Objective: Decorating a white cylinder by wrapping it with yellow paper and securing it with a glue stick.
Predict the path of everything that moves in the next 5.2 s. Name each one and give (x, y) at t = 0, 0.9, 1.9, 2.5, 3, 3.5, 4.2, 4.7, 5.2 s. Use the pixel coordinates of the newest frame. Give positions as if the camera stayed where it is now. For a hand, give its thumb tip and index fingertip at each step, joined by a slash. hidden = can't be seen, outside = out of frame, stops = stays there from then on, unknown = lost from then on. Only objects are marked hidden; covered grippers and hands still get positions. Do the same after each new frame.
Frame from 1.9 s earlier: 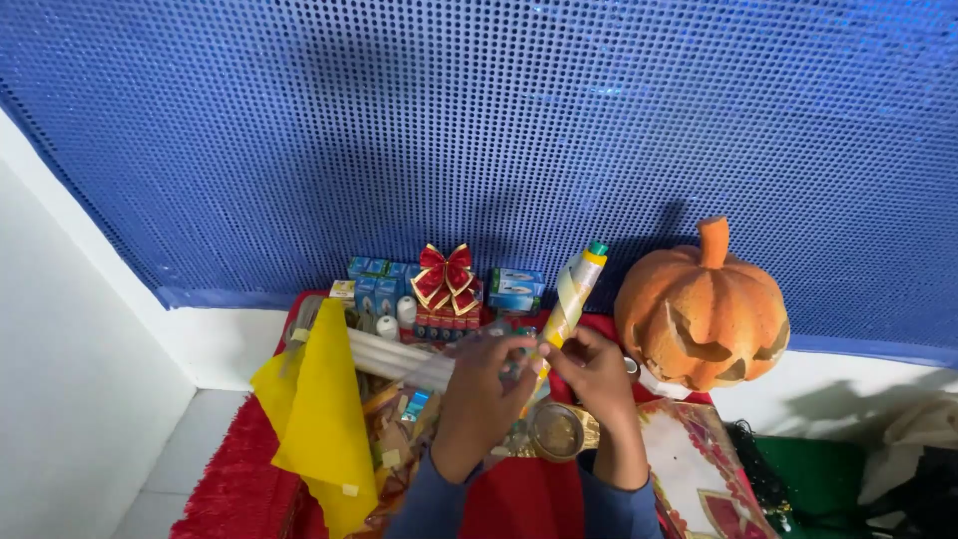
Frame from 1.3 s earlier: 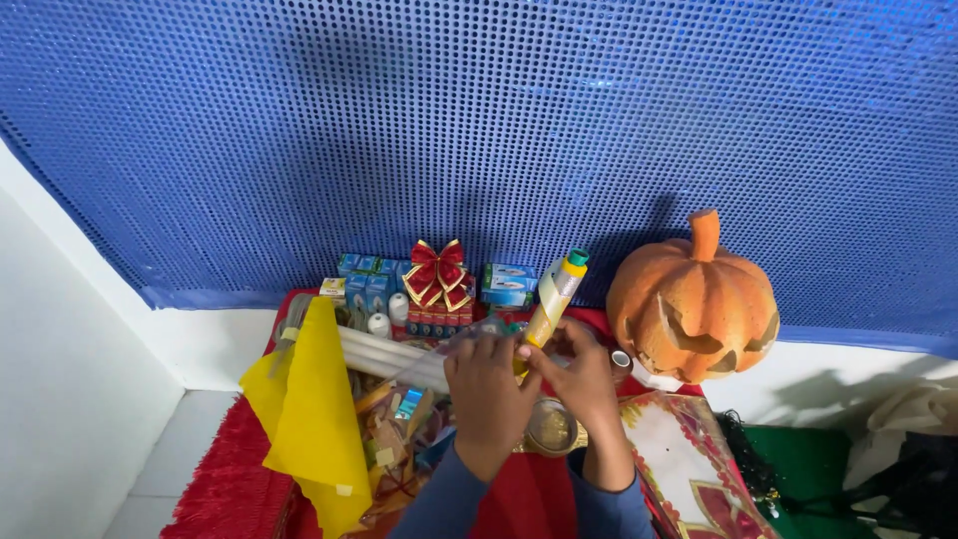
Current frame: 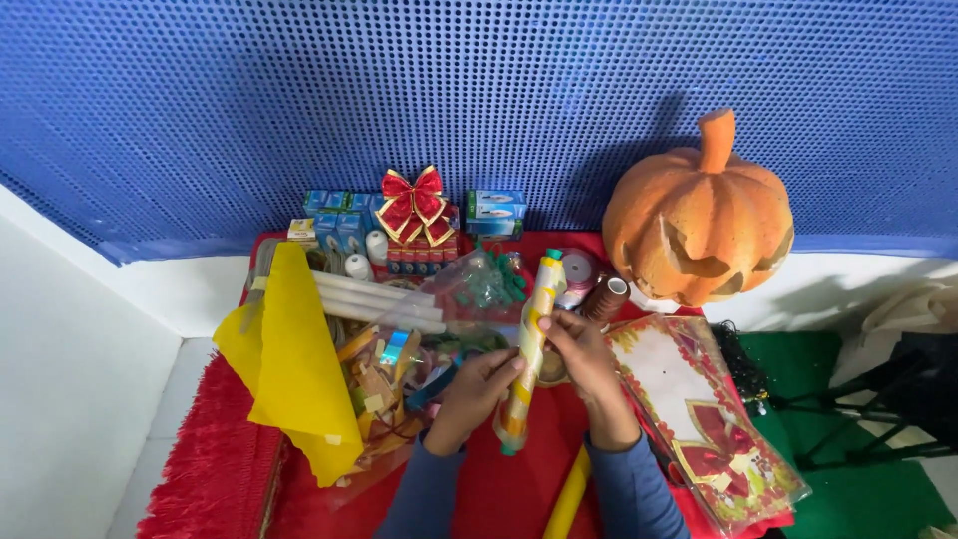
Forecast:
yellow-wrapped cylinder with green ends: (531, 350) (563, 323) (593, 311) (600, 306) (603, 311) (587, 307) (555, 291) (558, 292) (549, 277)
cream satin ribbon: (533, 337) (568, 316) (600, 301) (610, 295) (607, 303) (593, 299) (589, 289) (633, 293) (621, 282)
left hand: (523, 360)/(538, 360) (528, 359)/(531, 356) (552, 384)/(556, 394) (550, 381)/(562, 392) (550, 385)/(562, 351) (553, 380)/(555, 372) (531, 360)/(527, 348) (529, 360)/(523, 344) (513, 350)/(519, 343)
right hand: (539, 320)/(532, 329) (578, 298)/(574, 308) (616, 291)/(603, 298) (621, 294)/(614, 306) (627, 292)/(611, 296) (606, 297)/(596, 297) (603, 305)/(600, 308) (652, 302)/(641, 301) (645, 294)/(633, 297)

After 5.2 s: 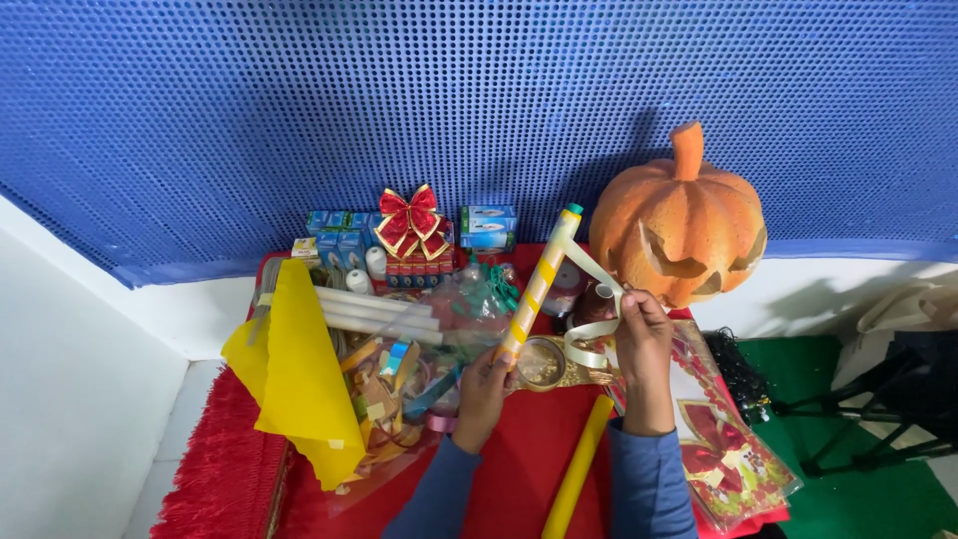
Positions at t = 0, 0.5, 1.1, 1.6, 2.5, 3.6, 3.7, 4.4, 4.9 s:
yellow-wrapped cylinder with green ends: (540, 284) (539, 299) (562, 315) (564, 319) (551, 318) (580, 335) (579, 336) (569, 332) (564, 337)
cream satin ribbon: (608, 286) (587, 298) (575, 326) (574, 331) (587, 302) (591, 331) (591, 332) (577, 334) (574, 324)
left hand: (508, 355)/(515, 349) (504, 356)/(524, 366) (518, 377)/(538, 391) (523, 384)/(539, 400) (512, 378)/(526, 394) (537, 399)/(546, 418) (538, 399)/(547, 418) (526, 374)/(544, 410) (474, 371)/(527, 374)
right hand: (630, 297)/(620, 300) (593, 299)/(589, 304) (584, 302)/(576, 304) (589, 309)/(588, 302) (601, 300)/(598, 299) (608, 308)/(596, 317) (611, 308)/(580, 299) (604, 296)/(584, 307) (594, 305)/(584, 308)

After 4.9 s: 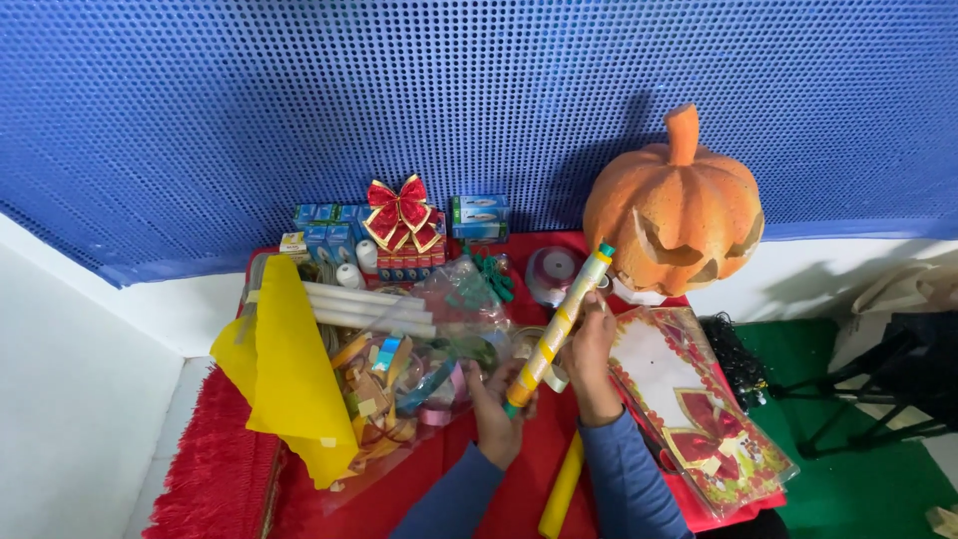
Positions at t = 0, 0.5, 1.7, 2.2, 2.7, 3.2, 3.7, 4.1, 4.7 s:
yellow-wrapped cylinder with green ends: (560, 328) (558, 334) (585, 329) (540, 320) (511, 313) (508, 323) (508, 333) (511, 340) (515, 347)
cream satin ribbon: (570, 314) (569, 319) (598, 308) (551, 309) (531, 312) (524, 313) (524, 316) (524, 323) (526, 331)
left hand: (469, 365)/(523, 366) (448, 379)/(508, 372) (475, 371)/(523, 364) (545, 371)/(522, 344) (510, 352)/(506, 342) (504, 347)/(517, 347) (503, 351)/(523, 346) (503, 351)/(527, 356) (505, 352)/(532, 362)
right hand: (590, 295)/(580, 298) (594, 305)/(581, 317) (622, 300)/(600, 301) (554, 309)/(546, 309) (544, 304)/(540, 310) (534, 305)/(529, 316) (531, 309)/(527, 319) (526, 312)/(525, 317) (526, 316)/(512, 327)

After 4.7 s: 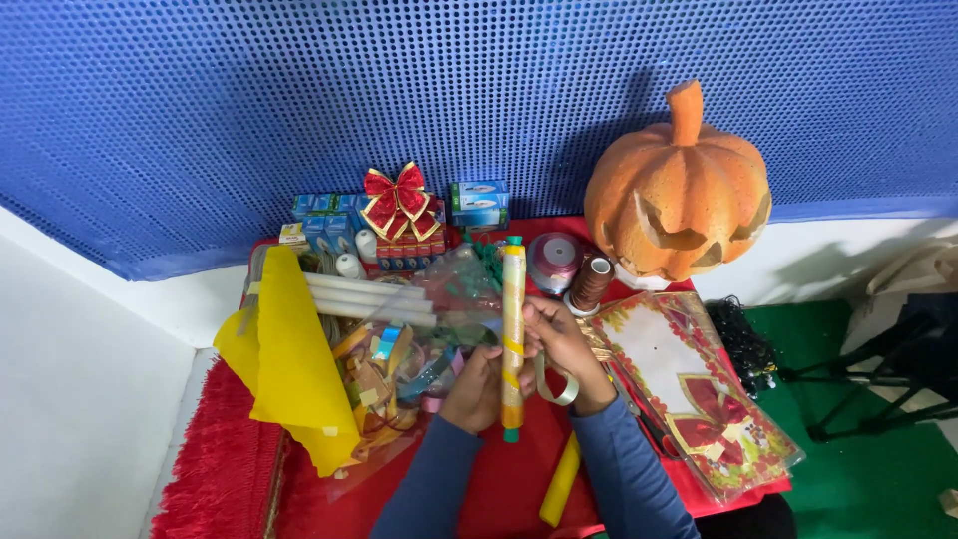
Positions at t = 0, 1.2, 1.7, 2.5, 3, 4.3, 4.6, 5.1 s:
yellow-wrapped cylinder with green ends: (513, 337) (505, 300) (504, 311) (503, 311) (515, 302) (502, 316) stops
left hand: (504, 342)/(531, 351) (503, 337)/(504, 330) (503, 333)/(510, 333) stops

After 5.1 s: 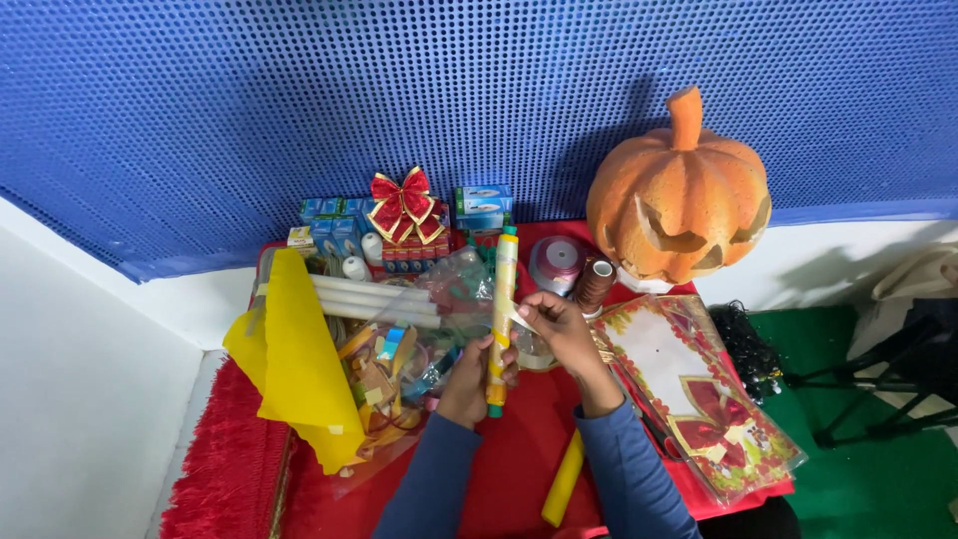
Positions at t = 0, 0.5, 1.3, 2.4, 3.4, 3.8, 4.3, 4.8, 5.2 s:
yellow-wrapped cylinder with green ends: (501, 319) (504, 323) (508, 317) (500, 314) (503, 314) (508, 320) (510, 311) (509, 295) (501, 302)
left hand: (493, 334)/(514, 338) (491, 339)/(518, 342) (513, 334)/(506, 332) (498, 328)/(503, 326) (497, 328)/(506, 325) (498, 332)/(517, 339) (492, 325)/(510, 338) (510, 331)/(502, 325) (497, 328)/(500, 326)

